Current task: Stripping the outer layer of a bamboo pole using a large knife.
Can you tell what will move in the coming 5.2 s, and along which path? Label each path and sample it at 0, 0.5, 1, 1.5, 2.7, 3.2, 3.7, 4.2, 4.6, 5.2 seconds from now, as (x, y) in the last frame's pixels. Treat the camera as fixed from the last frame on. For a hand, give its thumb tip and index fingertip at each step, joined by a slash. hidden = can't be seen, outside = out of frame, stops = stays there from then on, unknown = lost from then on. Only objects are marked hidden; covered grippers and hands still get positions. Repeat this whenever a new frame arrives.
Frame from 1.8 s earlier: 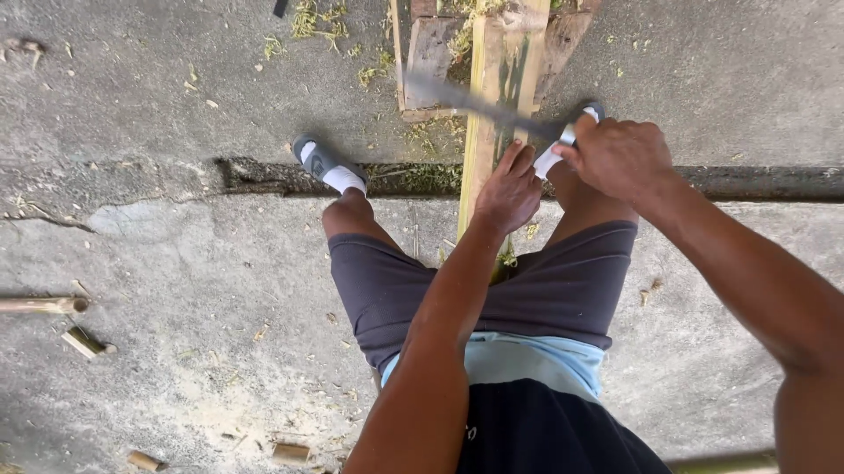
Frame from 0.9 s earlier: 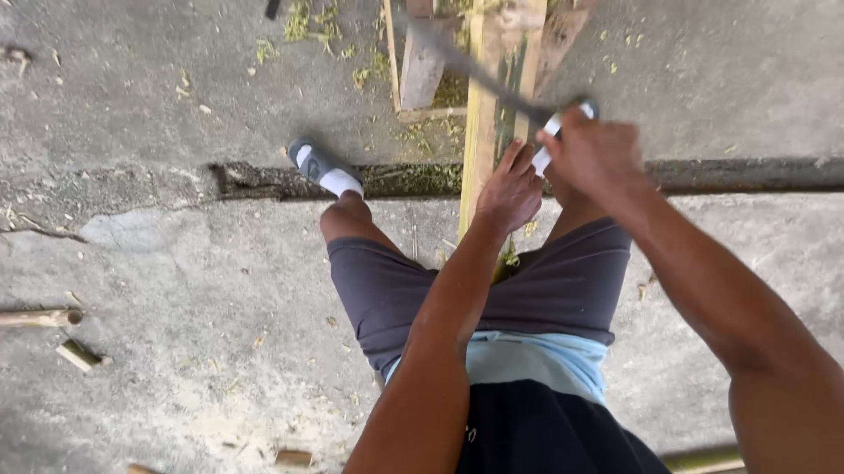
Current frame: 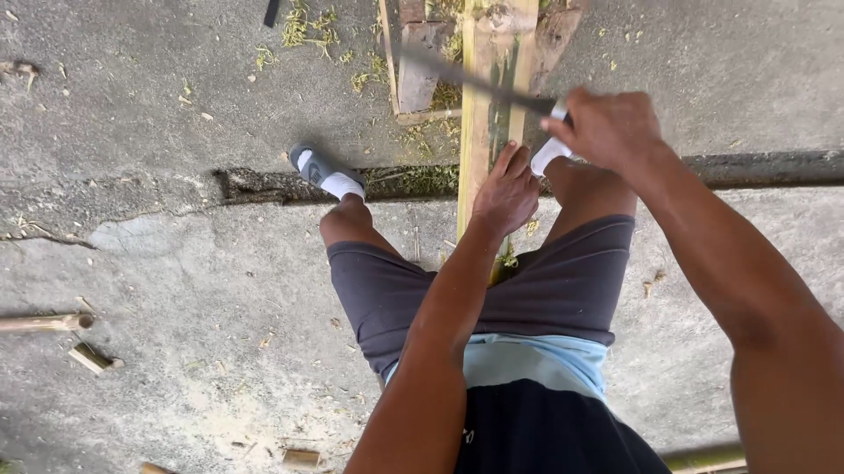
large knife with black handle: (491, 90) (491, 101) (490, 60) (482, 70) (484, 92) (482, 66) (513, 34) (520, 37) (527, 59) (524, 45)
left hand: (534, 189)/(516, 185) (533, 190)/(515, 187) (531, 190)/(514, 184) (537, 185)/(522, 176) (511, 124)/(446, 114) (518, 110)/(449, 85) (528, 124)/(457, 107) (533, 119)/(462, 102) stops
right hand: (549, 119)/(588, 113) (549, 118)/(587, 115) (548, 108)/(583, 110) (542, 127)/(570, 119) (555, 104)/(593, 99) (556, 111)/(598, 105) (587, 85)/(628, 89) (594, 101)/(645, 98) (592, 105)/(647, 100) (592, 111)/(638, 113)

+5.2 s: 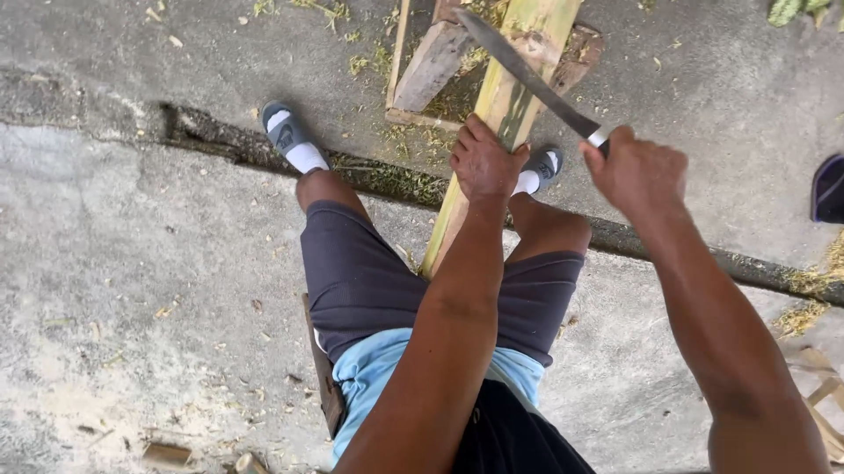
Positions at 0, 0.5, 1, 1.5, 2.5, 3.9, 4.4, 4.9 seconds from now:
large knife with black handle: (533, 82) (533, 84) (534, 86) (506, 113) (478, 111) (488, 127) (484, 104) (521, 69)
left hand: (524, 148)/(462, 116) (521, 150)/(458, 117) (520, 152)/(460, 118) (520, 152)/(460, 120) (516, 156)/(456, 123) stops
right hand: (578, 154)/(612, 165) (578, 151)/(615, 157) (572, 152)/(606, 157) (560, 148)/(594, 154) (536, 147)/(565, 155) (558, 149)/(587, 159) (547, 137)/(577, 148) (550, 130)/(582, 141)

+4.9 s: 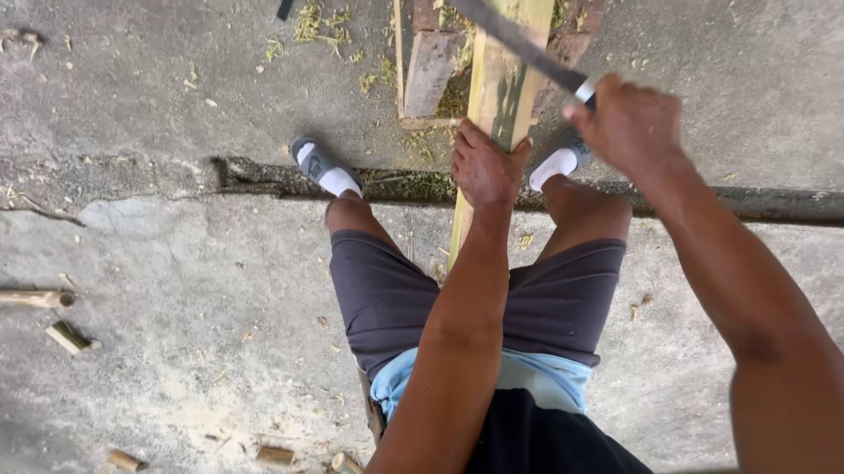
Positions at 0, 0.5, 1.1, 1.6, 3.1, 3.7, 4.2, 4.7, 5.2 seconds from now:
large knife with black handle: (525, 49) (522, 70) (499, 98) (521, 68) (494, 50) (488, 96) (494, 48) (490, 55) (501, 80)
left hand: (529, 144)/(459, 120) (534, 142)/(463, 118) (540, 143)/(469, 119) (536, 143)/(465, 119) (521, 143)/(451, 120) (515, 142)/(445, 124) (517, 142)/(446, 119) (515, 155)/(464, 133) (446, 45)/(424, 66)
right hand: (567, 109)/(608, 114) (564, 146)/(597, 154) (552, 153)/(584, 150) (563, 135)/(595, 139) (578, 95)/(591, 96) (590, 99)/(592, 107) (585, 98)/(599, 93) (568, 95)/(586, 88) (577, 98)/(595, 102)

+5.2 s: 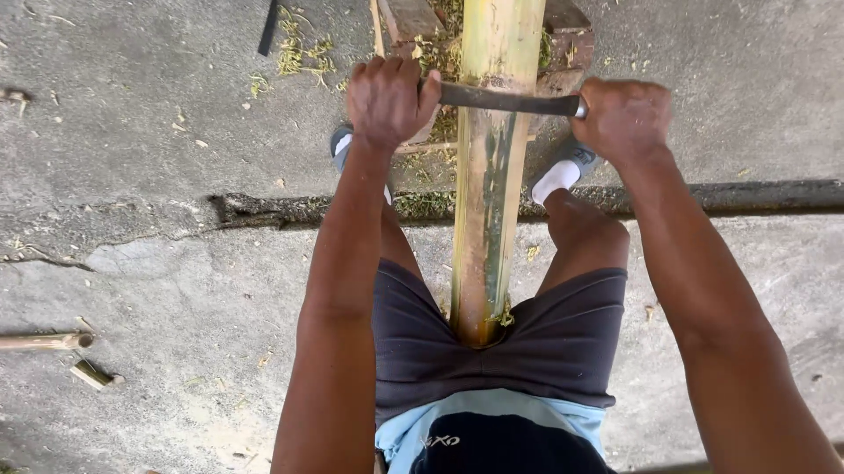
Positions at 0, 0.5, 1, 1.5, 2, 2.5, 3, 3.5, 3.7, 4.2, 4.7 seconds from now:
large knife with black handle: (491, 99) (489, 108) (490, 118) (491, 111) (488, 115) (487, 127) (496, 114) (499, 124) (497, 109) (492, 112) (483, 108)
left hand: (428, 70)/(408, 90) (430, 68)/(409, 95) (435, 78)/(412, 106) (429, 79)/(412, 104) (427, 74)/(412, 95) (427, 73)/(412, 91) (437, 77)/(422, 94) (439, 77)/(420, 98) (441, 77)/(426, 93) (430, 64)/(411, 86) (426, 73)/(402, 98)
right hand: (573, 110)/(592, 113) (568, 132)/(584, 120) (568, 129)/(586, 126) (564, 124)/(588, 128) (564, 141)/(586, 135) (565, 147)/(590, 148) (573, 147)/(600, 140) (580, 148)/(612, 156) (572, 120)/(608, 139) (572, 130)/(601, 138) (564, 139)/(587, 125)

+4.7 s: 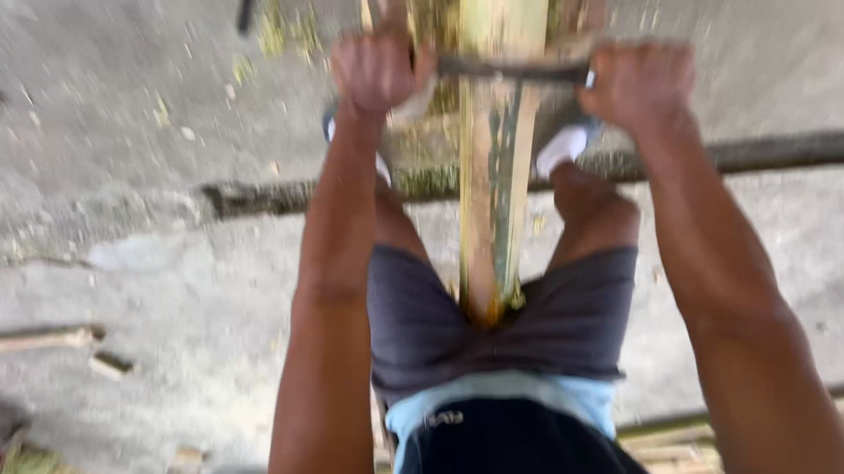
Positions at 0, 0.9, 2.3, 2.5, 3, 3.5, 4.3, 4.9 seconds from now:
large knife with black handle: (491, 70) (483, 82) (467, 52) (479, 63) (489, 78) (518, 35) (493, 39) (484, 9)
left hand: (426, 34)/(401, 65) (411, 32)/(389, 64) (562, 171)/(526, 161) (561, 158)/(518, 150) (557, 161)/(523, 150) (562, 160)/(522, 157) (558, 160)/(520, 158) (553, 163)/(518, 157)
right hand: (582, 97)/(607, 81) (563, 83)/(591, 90) (575, 50)/(585, 42) (585, 64)/(593, 65) (567, 123)/(602, 94) (582, 87)/(622, 86) (559, 88)/(592, 85) (554, 66)/(591, 65)

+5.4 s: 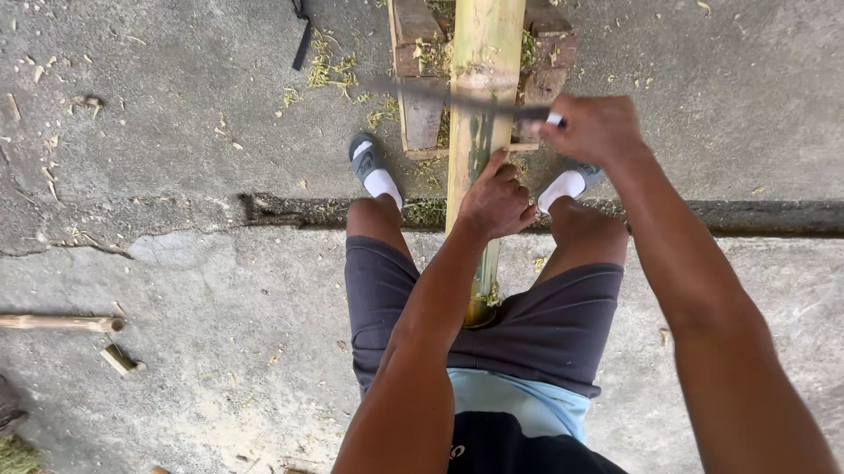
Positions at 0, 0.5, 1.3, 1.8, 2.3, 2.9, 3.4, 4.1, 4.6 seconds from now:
large knife with black handle: (472, 104) (466, 66) (482, 44) (516, 21) (554, 11) (516, 57) (498, 62) (562, 21) (499, 48)
left hand: (536, 208)/(504, 204) (533, 206)/(503, 201) (518, 196)/(505, 202) (520, 196)/(507, 199) (523, 200)/(502, 205) (517, 201)/(497, 206) (515, 202)/(497, 210) stops
right hand: (530, 131)/(564, 130) (522, 123)/(550, 107) (517, 128)/(531, 135) (527, 102)/(532, 109) (569, 78)/(578, 89) (575, 116)/(591, 118) (564, 117)/(588, 117) (578, 78)/(601, 79) (561, 104)/(585, 102)

